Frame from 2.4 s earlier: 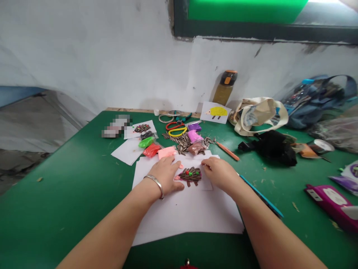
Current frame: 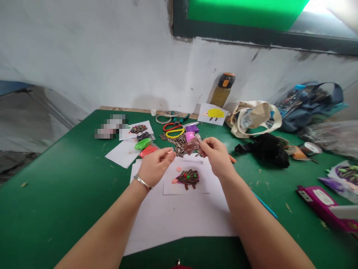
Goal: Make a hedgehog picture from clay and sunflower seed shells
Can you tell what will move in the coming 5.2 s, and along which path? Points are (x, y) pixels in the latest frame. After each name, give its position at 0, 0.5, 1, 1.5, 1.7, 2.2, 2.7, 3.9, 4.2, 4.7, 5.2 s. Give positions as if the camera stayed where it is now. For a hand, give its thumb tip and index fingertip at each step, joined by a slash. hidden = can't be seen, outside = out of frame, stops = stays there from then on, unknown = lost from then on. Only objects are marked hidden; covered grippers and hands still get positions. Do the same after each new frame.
packet of brown clay: (192, 146) (175, 151) (177, 153) (178, 155) (177, 155) (179, 154) (178, 151) (177, 149) (177, 150) (179, 152) (180, 153)
small pinch of brown clay: hidden hidden hidden hidden hidden hidden (197, 146) (199, 145) (199, 145) (196, 146) (201, 153)
left hand: (176, 153)/(174, 150) (175, 151)/(174, 156) (176, 152)/(178, 155) (176, 152)/(177, 154) (176, 152)/(177, 155) (177, 153)/(178, 156) (178, 152)/(176, 155) (176, 150)/(174, 154) (177, 151)/(175, 152) (169, 149)/(167, 147) (175, 151)/(176, 156)
right hand: (201, 144)/(202, 148) (186, 155)/(180, 149) (187, 157)/(186, 162) (187, 159)/(184, 164) (188, 159)/(188, 165) (188, 161)/(191, 161) (199, 146)/(200, 148) (200, 143)/(201, 148) (199, 143)/(201, 149) (197, 145)/(198, 147) (202, 152)/(204, 160)

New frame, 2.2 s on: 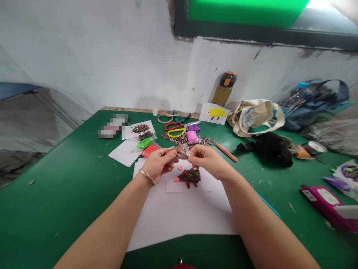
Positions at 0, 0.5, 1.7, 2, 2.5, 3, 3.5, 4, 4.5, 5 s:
small pinch of brown clay: hidden (199, 145) (200, 143) (201, 144) (197, 145) (202, 151) (190, 163) stops
left hand: (179, 151)/(180, 154) (179, 150)/(177, 153) (177, 148)/(176, 152) (178, 149)/(177, 151) (171, 147)/(169, 145) (176, 149)/(177, 154) (189, 157)/(188, 162) (194, 164)/(193, 166) (193, 163)/(188, 170) (195, 167)/(193, 169)
right hand: (189, 159)/(193, 159) (200, 144)/(202, 147) (201, 141)/(203, 147) (201, 142)/(203, 148) (198, 143)/(199, 146) (203, 150)/(205, 158) (193, 161)/(191, 162) (189, 165)/(189, 158) (193, 170)/(187, 160) (191, 166)/(187, 162)

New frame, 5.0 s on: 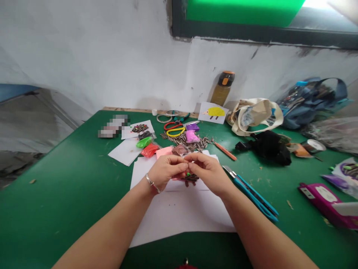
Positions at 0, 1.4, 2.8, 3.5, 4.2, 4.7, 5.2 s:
left hand: (193, 166)/(191, 167) (177, 151)/(176, 157) (178, 153)/(176, 158) (180, 157)/(177, 160) (181, 156)/(178, 160) (180, 154)/(176, 162) (191, 160)/(185, 171)
right hand: (189, 164)/(184, 160) (179, 195)/(175, 181) (176, 194)/(174, 184) (181, 191)/(178, 184) (183, 190)/(177, 182) (184, 188)/(178, 183) (190, 166)/(183, 164)

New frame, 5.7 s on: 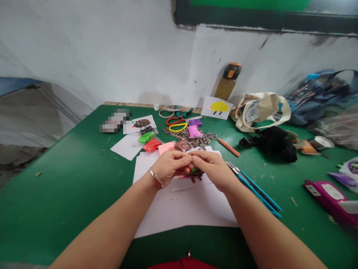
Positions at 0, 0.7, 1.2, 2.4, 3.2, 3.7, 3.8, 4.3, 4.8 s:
small pinch of brown clay: (191, 158) (199, 151) (197, 152) (188, 159) (180, 174) (180, 173) (182, 174) hidden hidden
left hand: (196, 158)/(193, 163) (191, 154)/(186, 162) (193, 157)/(186, 162) (193, 150)/(188, 166) (180, 145)/(181, 154) (181, 149)/(182, 155) stops
right hand: (193, 157)/(185, 156) (203, 149)/(198, 151) (201, 152)/(196, 152) (191, 162)/(185, 160) (182, 174)/(182, 179) (184, 174)/(182, 177) (187, 173)/(182, 175) (187, 179)/(180, 180) (189, 177)/(179, 179)

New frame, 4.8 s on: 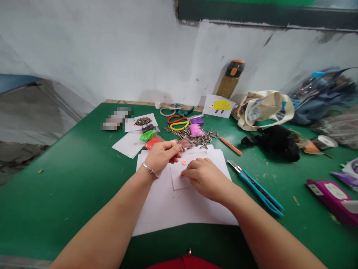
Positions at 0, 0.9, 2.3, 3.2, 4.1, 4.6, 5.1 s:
white card with clay and seed hedgehog: (181, 177) (195, 169) (204, 166) (189, 145) (149, 113) (143, 116) (144, 119)
left hand: (183, 146)/(183, 152) (183, 148)/(184, 155) (185, 150)/(184, 153) (176, 143)/(174, 147) (143, 121)/(142, 119) (136, 117)/(136, 118) unknown
right hand: (191, 175)/(181, 177) (212, 157)/(207, 157) (214, 149)/(216, 148) (208, 144)/(205, 148) (203, 145)/(199, 146) (201, 147)/(197, 148) (199, 152)/(193, 153)

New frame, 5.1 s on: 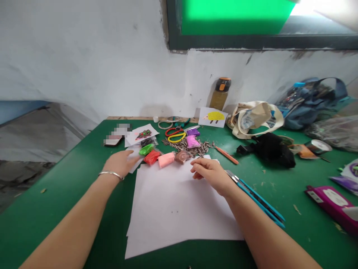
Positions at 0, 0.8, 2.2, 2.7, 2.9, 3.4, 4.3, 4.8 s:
small blank white paper: (133, 157) (126, 158) (185, 191) (195, 193) (195, 193) (192, 189) stops
orange pen: (227, 155) (227, 155) (227, 155) (227, 155) (227, 155) (227, 155) (222, 152) (223, 146)
right hand: (194, 165)/(190, 165) (194, 170)/(188, 171) (193, 174)/(196, 179) (199, 175)/(210, 181) (201, 179)/(211, 186) (205, 185)/(215, 192) (224, 157)/(220, 151) (229, 154)/(225, 141)

